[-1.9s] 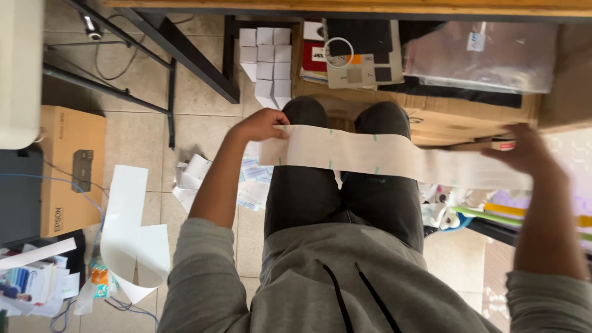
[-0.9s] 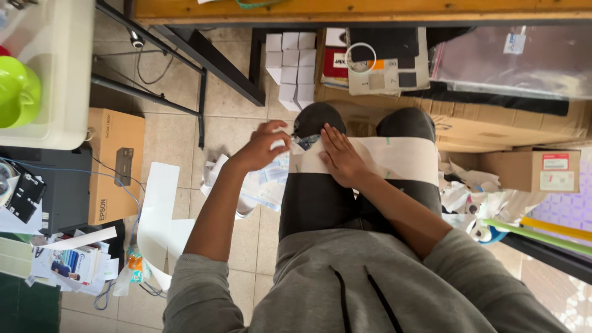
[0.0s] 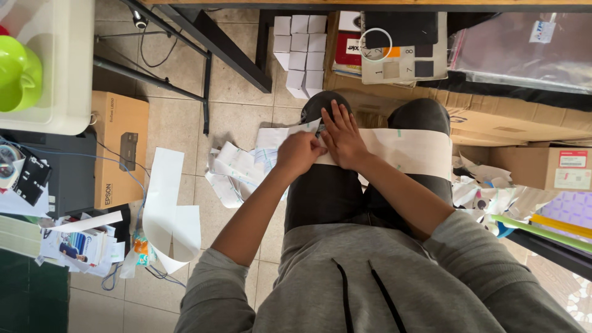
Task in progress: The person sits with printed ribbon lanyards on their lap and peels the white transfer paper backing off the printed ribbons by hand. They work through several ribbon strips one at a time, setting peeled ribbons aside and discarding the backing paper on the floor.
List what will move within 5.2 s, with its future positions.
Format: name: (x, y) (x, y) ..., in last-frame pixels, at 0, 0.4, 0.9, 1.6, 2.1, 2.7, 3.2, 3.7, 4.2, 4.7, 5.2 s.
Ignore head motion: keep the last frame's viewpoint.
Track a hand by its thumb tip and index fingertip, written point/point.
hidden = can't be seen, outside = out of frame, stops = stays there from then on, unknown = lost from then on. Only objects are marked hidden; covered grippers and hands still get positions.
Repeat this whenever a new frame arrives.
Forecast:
white transfer paper strip: (388, 150) (389, 150) (391, 150) (394, 150) (403, 151) (397, 149) (398, 149) (387, 149) (387, 146) (363, 142) (381, 141)
bunch of blue printed ribbons: (319, 132) (320, 133) (320, 134) (324, 131) (330, 145) (316, 144) (314, 139) (324, 140) (320, 141) (260, 140) hidden
torn paper scrap: hidden hidden hidden (304, 133) (304, 134) (307, 127) (258, 132) (522, 121) hidden hidden hidden
left hand: (325, 153)/(316, 149) (322, 150)/(314, 142) (294, 161)/(293, 161) (316, 160)/(316, 160) (316, 155)/(315, 155) (307, 141)/(302, 139) (254, 139)/(256, 138) (343, 169)/(332, 122) (334, 165)/(318, 119) (271, 155)/(257, 129) (313, 161)/(312, 159)
right hand: (323, 133)/(323, 109) (323, 133)/(324, 110) (323, 135)/(326, 113) (338, 155)/(334, 149) (354, 140)/(350, 139) (319, 150)/(324, 122) (317, 151)/(326, 119) (499, 126)/(506, 118) (437, 155)/(478, 127) (332, 170)/(340, 119) (328, 163)/(327, 158)

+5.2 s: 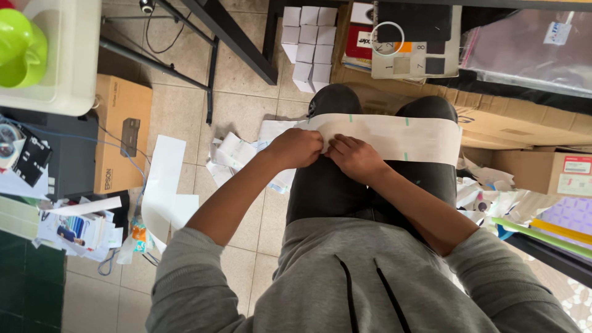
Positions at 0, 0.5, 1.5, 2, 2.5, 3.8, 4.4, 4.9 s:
white transfer paper strip: (387, 137) (385, 138) (390, 140) (398, 141) (401, 143) (408, 144) (397, 141) (392, 142)
bunch of blue printed ribbons: hidden hidden (320, 141) (325, 144) (336, 150) (325, 118) (320, 135) (325, 132)
torn paper scrap: hidden hidden hidden hidden hidden (276, 88) (283, 137) (548, 169)
left hand: (317, 154)/(316, 152) (315, 156)/(317, 151) (302, 134)/(302, 133) (302, 119)/(309, 113) (333, 139)/(336, 128) (257, 66)/(257, 57) (289, 120)/(288, 118) (341, 148)/(339, 92)
right hand: (332, 157)/(332, 152) (331, 158)/(331, 151) (340, 143)/(346, 122) (356, 136)/(351, 129) (354, 136)/(358, 146) (343, 142)/(357, 124) (324, 175)/(339, 123) (571, 143)/(554, 152)

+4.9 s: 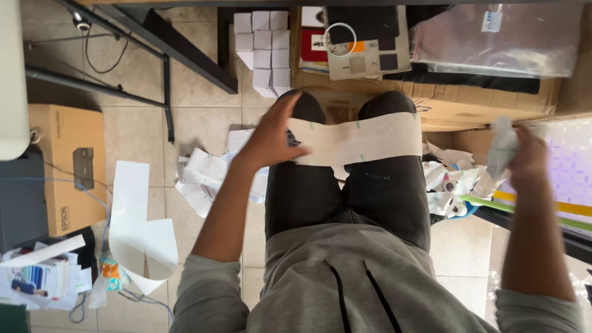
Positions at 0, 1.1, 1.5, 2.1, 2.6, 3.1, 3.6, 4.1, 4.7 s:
white transfer paper strip: (359, 142) (349, 134) (362, 135) (364, 138) (366, 137) (368, 137) (372, 137) (368, 135) (379, 134)
bunch of blue printed ribbons: (292, 140) (307, 148) (311, 151) (291, 141) (302, 145) (302, 143) (292, 139) (284, 132) (289, 135)
torn paper scrap: hidden hidden hidden hidden hidden hidden (235, 92) (257, 107) (297, 86)
left hand: (311, 154)/(301, 98) (295, 165)/(293, 157) (298, 159)/(295, 158) (258, 129)/(256, 128) (285, 135)/(284, 114) (295, 127)/(297, 126) (231, 91)/(230, 85) (266, 98)/(259, 104) (301, 87)/(298, 80)
right hand: (517, 120)/(504, 129) (311, 161)/(307, 157) (322, 135)/(321, 134) (299, 151)/(301, 121) (316, 130)/(310, 121) (317, 134)/(311, 124) (309, 144)/(308, 126) (294, 139)/(289, 113) (312, 111)/(313, 92)

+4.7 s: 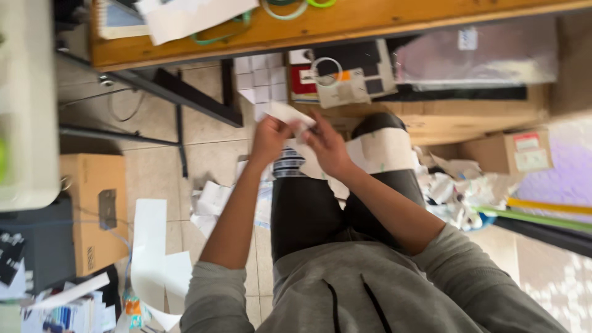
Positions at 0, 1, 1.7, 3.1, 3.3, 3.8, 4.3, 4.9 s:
white transfer paper strip: (375, 153) (372, 153) (355, 152) (363, 149) (365, 149) (368, 152) (362, 159) (360, 165)
bunch of blue printed ribbons: (289, 162) (283, 153) (282, 172) (286, 172) (288, 169) (290, 163) (294, 162) (293, 159)
torn paper scrap: hidden hidden hidden (282, 147) (251, 127) (246, 162) (262, 176) (210, 178)
left hand: (295, 117)/(291, 112) (350, 153)/(352, 134) (289, 176)/(290, 155) (289, 155)/(283, 136) (265, 125)/(264, 128) (254, 165)/(240, 149) (275, 173)/(276, 170) (201, 169)/(202, 167)
right hand: (308, 138)/(307, 120) (423, 160)/(444, 146) (311, 182)/(310, 170) (299, 171)/(304, 139) (303, 171)/(308, 141) (310, 163)/(307, 136) (314, 156)/(313, 129) (316, 154)/(317, 127)

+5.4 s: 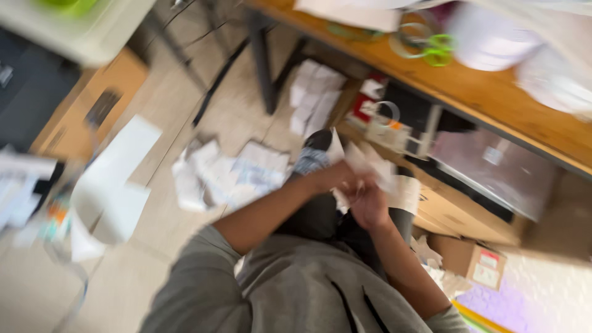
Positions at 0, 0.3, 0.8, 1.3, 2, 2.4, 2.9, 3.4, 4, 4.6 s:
white transfer paper strip: (402, 192) (402, 192) (387, 188) (403, 188) (435, 190) (433, 211) (440, 219) (440, 236) (389, 208) (394, 201)
bunch of blue printed ribbons: (312, 161) (312, 161) (323, 165) (333, 169) (379, 175) (363, 186) (360, 195) (353, 207) (334, 177) (344, 175)
torn paper scrap: (370, 168) (437, 239) (514, 294) hidden hidden hidden hidden hidden hidden hidden
long torn paper piece: hidden hidden hidden hidden hidden hidden hidden hidden (536, 312) (474, 282)
left hand: (364, 172)/(371, 163) (411, 232)/(429, 198) (321, 180)/(322, 143) (336, 172)/(333, 159) (357, 172)/(367, 149) (337, 170)/(330, 168) (332, 194)/(343, 156) (377, 232)/(374, 225) (315, 178)/(318, 176) (337, 182)/(336, 180)
right hand: (380, 177)/(361, 156) (444, 218)/(429, 204) (527, 293)/(518, 293) (512, 261)/(518, 263) (427, 190)/(432, 188) (423, 205)/(435, 214) (432, 213)/(436, 215) (449, 234)/(456, 231) (576, 324)/outside (381, 218)/(415, 198)

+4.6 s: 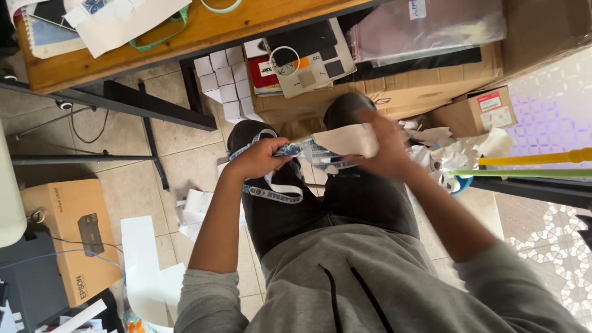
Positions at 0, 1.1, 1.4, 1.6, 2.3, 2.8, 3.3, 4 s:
white transfer paper strip: (347, 141) (486, 156) (483, 167) (474, 169) (465, 173) (488, 148) stops
bunch of blue printed ribbons: (289, 153) (360, 107) (363, 76) (430, 85) (484, 102) (381, 107) (371, 118) (379, 132)
left hand: (292, 159)/(292, 156) (305, 79)/(303, 83) (338, 51)/(339, 60) (420, 59)/(418, 67) (517, 63)/(491, 87) (361, 113)/(352, 122) (363, 148)/(365, 151) (363, 142)/(378, 132)
right hand: (358, 153)/(374, 112) (572, 119)/(575, 115) (539, 138)/(562, 128) (524, 141)/(560, 119) (490, 113)/(532, 108) (403, 117)/(422, 75) (363, 122)/(354, 116) (368, 159)/(357, 147)

